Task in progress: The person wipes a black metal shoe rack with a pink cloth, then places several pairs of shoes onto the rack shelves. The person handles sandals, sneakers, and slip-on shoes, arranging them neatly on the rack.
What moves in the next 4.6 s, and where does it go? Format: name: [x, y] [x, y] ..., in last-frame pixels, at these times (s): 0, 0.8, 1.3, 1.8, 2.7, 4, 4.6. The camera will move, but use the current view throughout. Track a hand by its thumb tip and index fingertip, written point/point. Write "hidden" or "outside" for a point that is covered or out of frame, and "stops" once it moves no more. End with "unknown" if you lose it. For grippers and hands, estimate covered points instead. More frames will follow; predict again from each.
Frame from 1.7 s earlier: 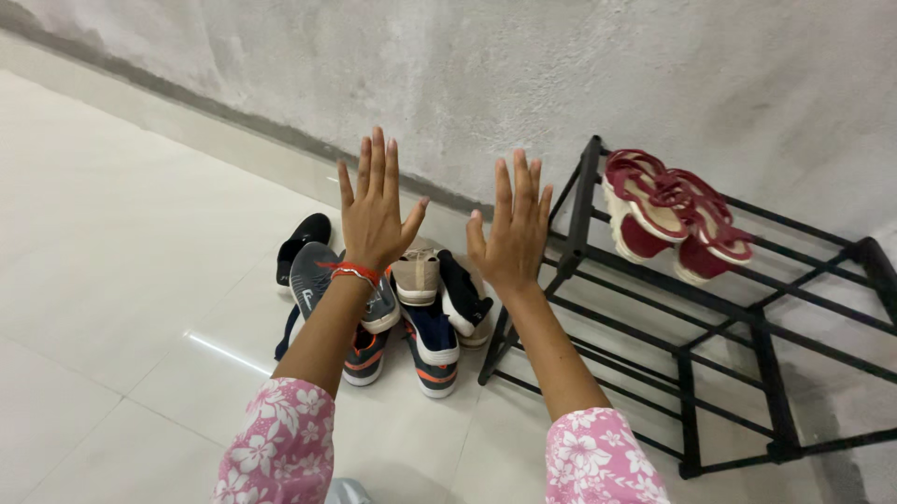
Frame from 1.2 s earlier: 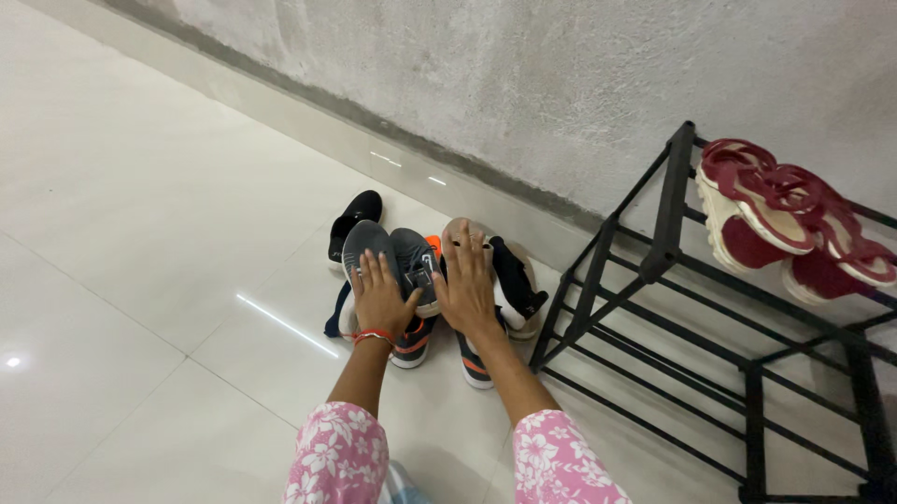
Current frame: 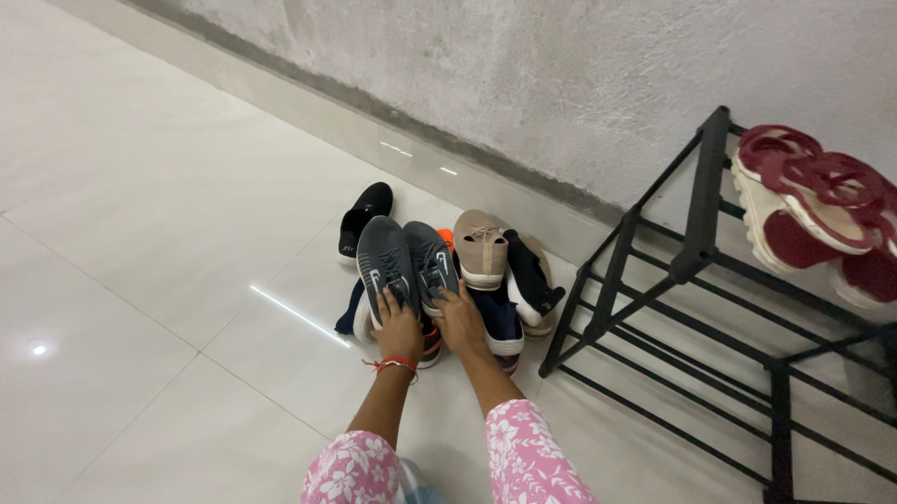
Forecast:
grey lace-up sneaker with white logo: [384, 262] [426, 165] [659, 29] outside outside outside outside
grey lace-up sneaker with white logo: [430, 263] [505, 180] outside outside outside outside outside
left hand: [422, 320]/[408, 304] [466, 261]/[456, 229] [675, 220]/[685, 172] outside outside outside outside
right hand: [437, 324]/[434, 299] [493, 268]/[497, 248] [728, 227]/[761, 191] outside outside outside outside

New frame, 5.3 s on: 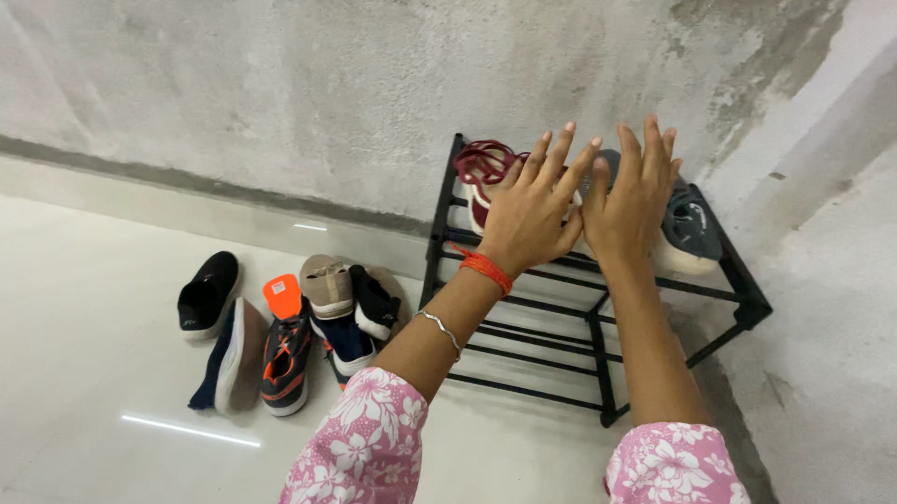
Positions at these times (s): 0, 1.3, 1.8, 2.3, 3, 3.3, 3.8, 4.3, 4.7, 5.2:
grey and orange sneaker: [285, 353] [285, 353] [285, 353] [277, 341] [279, 337] [279, 336] [282, 333] [260, 320] [204, 285] [278, 219]
grey and orange sneaker: [341, 370] [341, 370] [341, 370] [341, 370] [341, 370] [333, 369] [343, 363] [319, 342] [281, 302] [352, 227]
left hand: [581, 206]/[596, 140] [304, 335]/[281, 304] [298, 388]/[273, 355] [283, 389]/[275, 361] [286, 384]/[283, 370] [286, 379]/[283, 365] [294, 376]/[285, 360] [278, 353]/[268, 348] [238, 330]/[222, 313] [316, 292]/[294, 269]
right hand: [598, 162]/[622, 130] [300, 331]/[306, 296] [296, 385]/[311, 336] [317, 376]/[330, 338] [322, 380]/[333, 336] [321, 380]/[355, 343] [331, 376]/[369, 362] [313, 337]/[344, 345] [279, 319]/[312, 309] [338, 298]/[383, 271]

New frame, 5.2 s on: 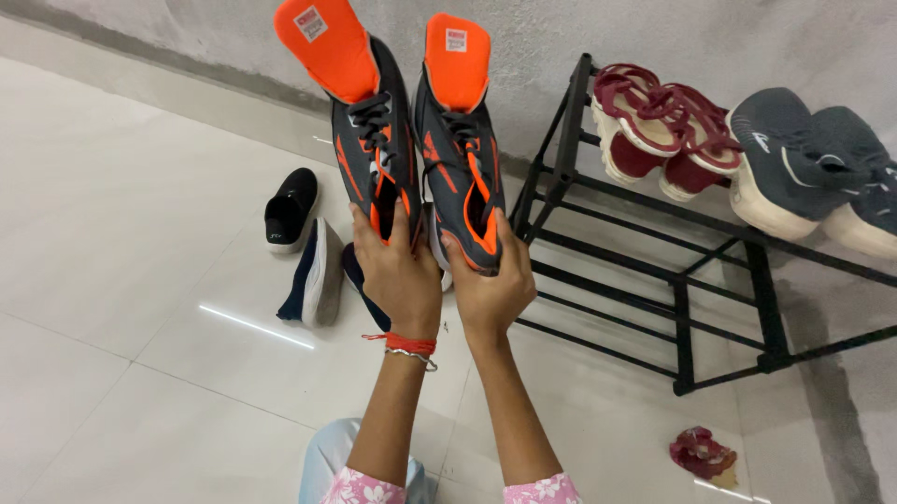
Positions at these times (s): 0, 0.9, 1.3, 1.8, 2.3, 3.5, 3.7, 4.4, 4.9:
grey and orange sneaker: [373, 140] [518, 179] [578, 266] [575, 316] [592, 235] [575, 199] [578, 202] [562, 223] [562, 223]
grey and orange sneaker: [460, 154] [643, 222] [687, 317] [661, 350] [669, 271] [636, 223] [638, 229] [620, 242] [620, 242]
left hand: [418, 228]/[396, 201] [531, 304]/[537, 268] [572, 374]/[584, 345] [580, 406]/[589, 377] [603, 302]/[607, 273] [585, 263]/[595, 220] [593, 268]/[591, 212] [506, 291]/[512, 256] [421, 296]/[402, 257]
right hand: [444, 238]/[498, 210] [563, 318]/[643, 313] [596, 387]/[670, 402] [608, 417]/[671, 422] [627, 315]/[684, 311] [608, 263]/[662, 241] [612, 264]/[671, 243] [513, 290]/[525, 261] [415, 307]/[423, 264]

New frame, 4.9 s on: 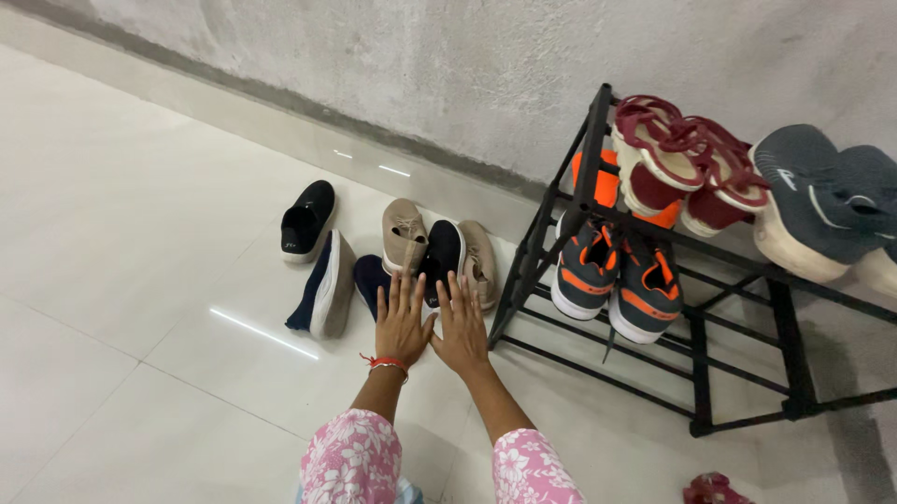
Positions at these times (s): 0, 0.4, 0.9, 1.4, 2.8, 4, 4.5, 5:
navy slip-on shoe: [322, 286] [322, 286] [322, 286] [328, 283] [456, 340] [815, 389] [794, 313] [743, 299]
navy slip-on shoe: [371, 280] [371, 280] [371, 280] [386, 301] [515, 339] [870, 421] [857, 338] [785, 320]
left hand: [436, 313]/[421, 273] [408, 323]/[378, 286] [356, 304]/[294, 292] [347, 305]/[289, 326] [484, 423]/[477, 442] outside/[853, 497] [841, 380]/[846, 364] [776, 357]/[783, 343]
right hand: [430, 323]/[442, 281] [400, 337]/[407, 290] [369, 362]/[382, 300] [385, 358]/[396, 302] [517, 429]/[542, 411] outside [860, 389]/outside [792, 368]/[823, 363]

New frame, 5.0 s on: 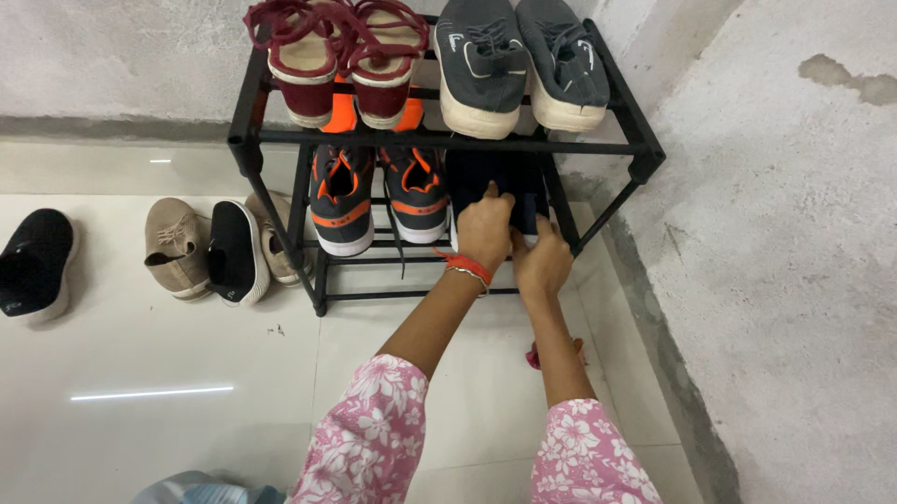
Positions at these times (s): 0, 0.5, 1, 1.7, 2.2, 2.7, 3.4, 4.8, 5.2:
black slip-on shoe: [36, 265] [36, 265] [36, 265] [36, 265] [36, 265] [36, 265] [34, 278] [299, 374] [352, 330]
black slip-on shoe: [237, 252] [237, 252] [237, 252] [237, 252] [237, 252] [237, 252] [227, 249] [353, 355] [402, 322]
left hand: [503, 226]/[504, 212] [511, 213]/[514, 202] [508, 214]/[509, 201] [460, 267]/[471, 235] [202, 328]/[181, 292] [108, 298]/[32, 283] [7, 319]/[15, 313] [283, 464]/[288, 446] [342, 399]/[343, 393]
right hand: [515, 230]/[534, 216] [523, 217]/[540, 203] [522, 221]/[539, 216] [445, 259]/[475, 230] [200, 328]/[190, 294] [190, 325]/[177, 274] [233, 309]/[219, 288] [340, 448]/[356, 446] [375, 396]/[387, 392]

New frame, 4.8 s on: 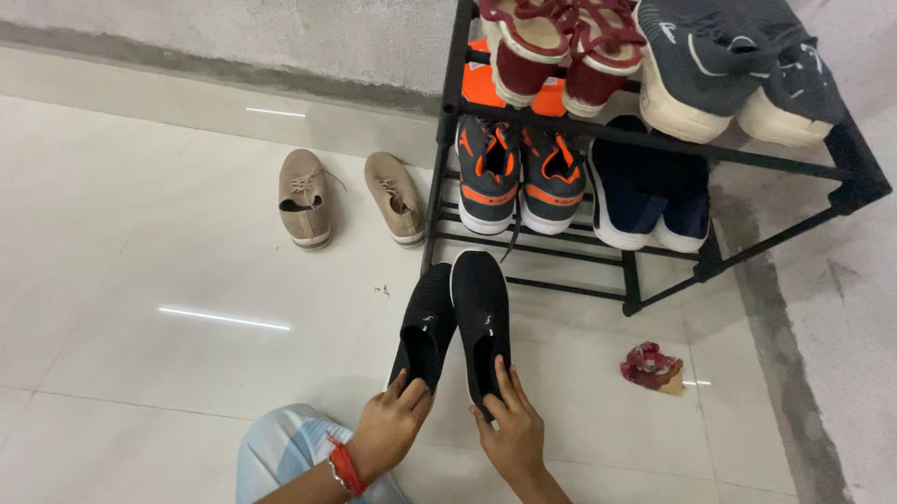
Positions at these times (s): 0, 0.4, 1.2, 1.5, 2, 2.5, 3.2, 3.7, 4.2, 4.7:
black slip-on shoe: [426, 329] [473, 298] [470, 245] stops
black slip-on shoe: [482, 322] [528, 300] [511, 250] stops
beige knit lace-up shoe: [304, 197] [304, 197] [304, 197] [304, 197] [304, 197] [304, 197] [304, 197] [296, 190] [308, 201] [323, 230]
beige knit lace-up shoe: [395, 197] [395, 197] [395, 197] [395, 197] [395, 197] [395, 197] [395, 197] [387, 187] [384, 190] [373, 219]
left hand: [422, 407]/[428, 392] [469, 361]/[471, 356] [483, 251]/[484, 246] [484, 247]/[484, 241] [473, 277]/[476, 251] [340, 263]/[317, 234] [330, 229]/[297, 186] [320, 236]/[313, 205] [322, 251]/[326, 227] [339, 283]/[341, 259]
right hand: [470, 406]/[487, 408] [500, 365]/[512, 364] [495, 262]/[499, 253] [497, 258]/[503, 253] [480, 265]/[503, 242] [363, 278]/[361, 249] [372, 243]/[394, 196] [382, 242]/[384, 205] [388, 243]/[382, 230] [390, 277]/[390, 265]

